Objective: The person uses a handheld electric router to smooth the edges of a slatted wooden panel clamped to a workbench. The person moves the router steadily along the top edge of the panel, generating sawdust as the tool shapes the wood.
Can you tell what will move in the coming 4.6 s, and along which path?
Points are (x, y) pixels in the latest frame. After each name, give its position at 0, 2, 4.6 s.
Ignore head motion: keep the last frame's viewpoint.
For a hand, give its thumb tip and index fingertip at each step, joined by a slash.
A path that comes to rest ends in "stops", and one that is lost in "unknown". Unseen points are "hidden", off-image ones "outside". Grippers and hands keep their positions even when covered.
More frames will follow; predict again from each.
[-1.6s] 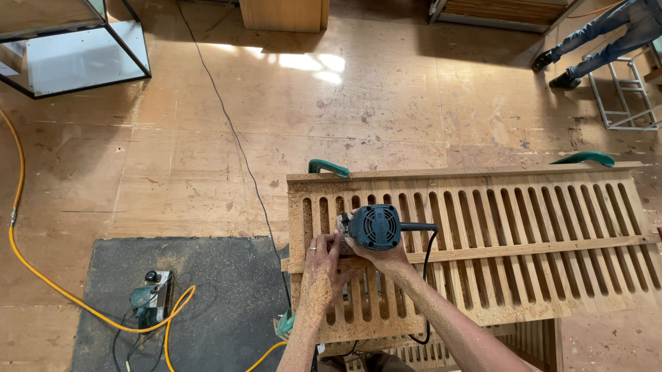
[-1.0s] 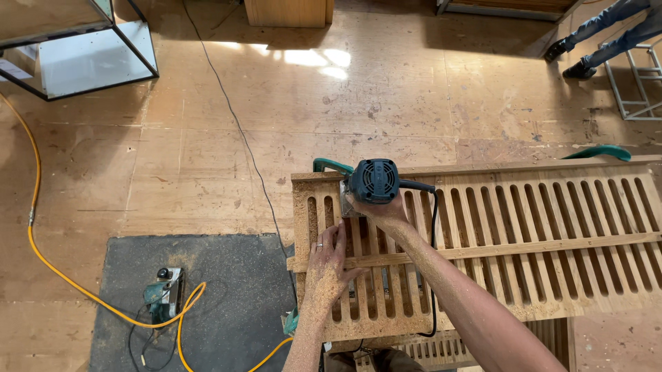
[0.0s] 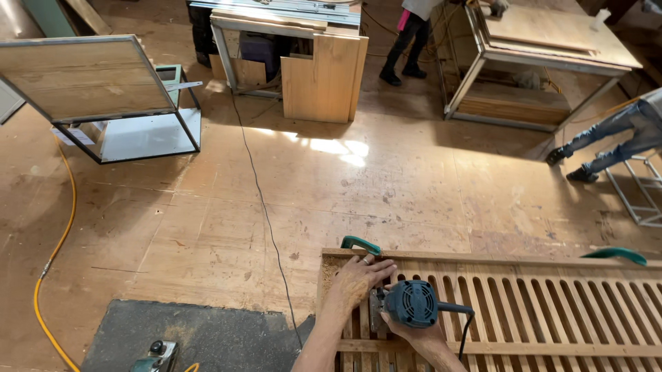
blue handheld electric router: (409, 305) (394, 267) (395, 310)
left hand: (363, 281)/(394, 268) (380, 292)/(372, 272) (381, 348)/(371, 322)
right hand: (405, 298)/(390, 288) (408, 262)/(385, 258) (387, 314)/(377, 299)

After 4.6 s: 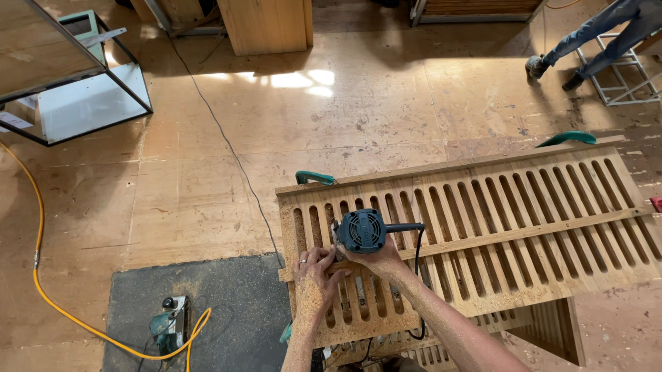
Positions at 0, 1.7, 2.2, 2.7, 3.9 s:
blue handheld electric router: (361, 231) (346, 192) (347, 192) (353, 217) (360, 228)
left hand: (348, 268)/(337, 247) (347, 267)/(321, 236) (348, 267)/(319, 234) (349, 265)/(318, 231) (333, 271)/(309, 251)
right hand: (353, 237)/(344, 225) (334, 200)/(336, 191) (330, 209)/(335, 204) (334, 235)/(340, 223) (341, 245)/(344, 227)

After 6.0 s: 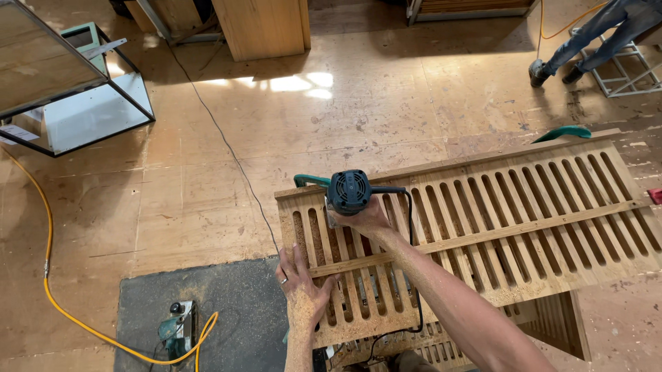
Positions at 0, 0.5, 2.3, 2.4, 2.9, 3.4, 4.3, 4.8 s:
blue handheld electric router: (348, 194) (358, 232) (344, 192) (347, 195) (349, 230) (353, 228) (347, 184) (345, 175)
left hand: (336, 272)/(294, 244) (334, 274)/(294, 247) (334, 273)/(293, 245) (334, 273)/(293, 245) (335, 275)/(295, 245) (356, 269)/(326, 229) (355, 278)/(326, 221) (357, 278)/(326, 219)
right hand: (354, 199)/(336, 194) (338, 249)/(340, 229) (330, 207)/(333, 194) (333, 207)/(334, 194) (332, 246)/(335, 225) (334, 245)/(339, 225) (323, 199)/(344, 173) (321, 190)/(337, 171)

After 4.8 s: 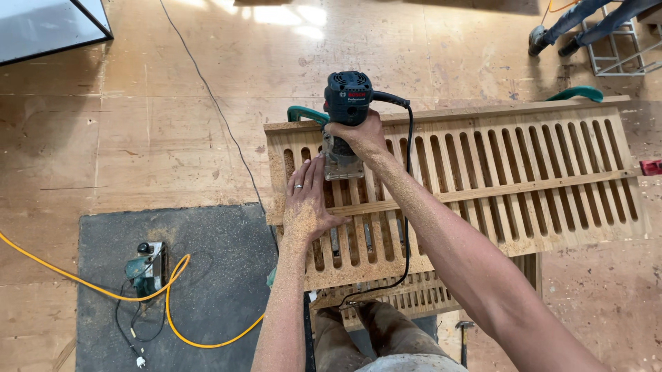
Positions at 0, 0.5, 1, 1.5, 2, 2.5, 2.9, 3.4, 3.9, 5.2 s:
blue handheld electric router: (346, 110) (397, 90) (385, 101) (333, 121) (335, 131) (341, 152) (345, 160) (348, 155) (352, 147) (353, 146)
left hand: (349, 222)/(322, 156) (343, 189)/(324, 156) (327, 196)/(309, 171) (326, 184)/(306, 164) (326, 189)/(309, 165) (325, 198)/(310, 167) (324, 200)/(310, 168) (319, 195)/(310, 165) (315, 191)/(309, 156) (294, 164)/(303, 135)
right hand: (319, 123)/(337, 105) (349, 93)/(392, 75) (354, 114)/(368, 100) (304, 136)/(326, 118) (307, 144)/(332, 119) (307, 166)/(340, 138) (315, 174)/(351, 145) (318, 168)/(352, 142) (320, 158)/(351, 135) (367, 135)/(346, 133)

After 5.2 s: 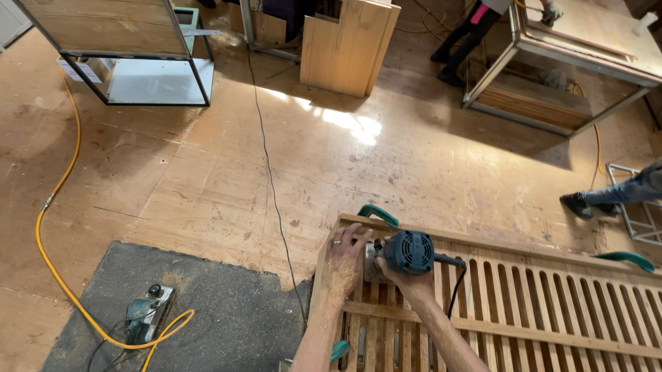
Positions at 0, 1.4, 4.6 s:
blue handheld electric router: (407, 253) (400, 240) (382, 258)
left hand: (354, 257)/(370, 234) (375, 265)/(367, 243) (371, 318)/(363, 273)
right hand: (421, 247)/(402, 240) (376, 243)/(395, 230) (392, 251)/(386, 248)

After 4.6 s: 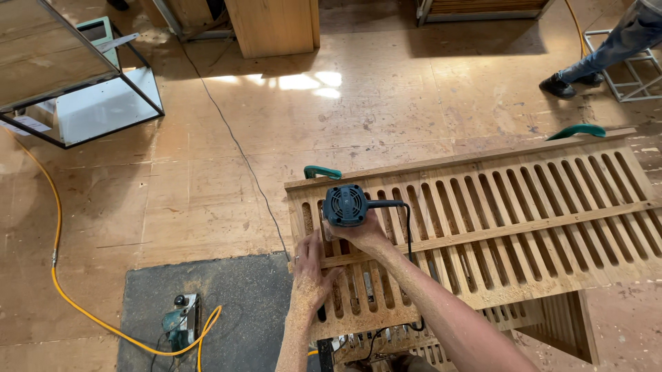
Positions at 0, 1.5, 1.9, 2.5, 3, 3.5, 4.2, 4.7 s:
blue handheld electric router: (344, 208) (354, 218) (351, 208) (350, 208) (353, 213) (352, 219) (355, 223) (360, 222)
left hand: (341, 265)/(320, 228) (346, 267)/(330, 236) (350, 268)/(340, 240) (361, 273)/(352, 255) (349, 265)/(327, 233) (350, 263)/(329, 236) (346, 261)/(330, 238) (345, 258)/(327, 229)
right hand: (352, 198)/(345, 197) (329, 236)/(342, 210) (331, 223)/(340, 212) (333, 230)/(342, 211) (335, 232)/(342, 212) (335, 237)/(342, 216) (337, 243)/(344, 220) (343, 236)/(350, 215)

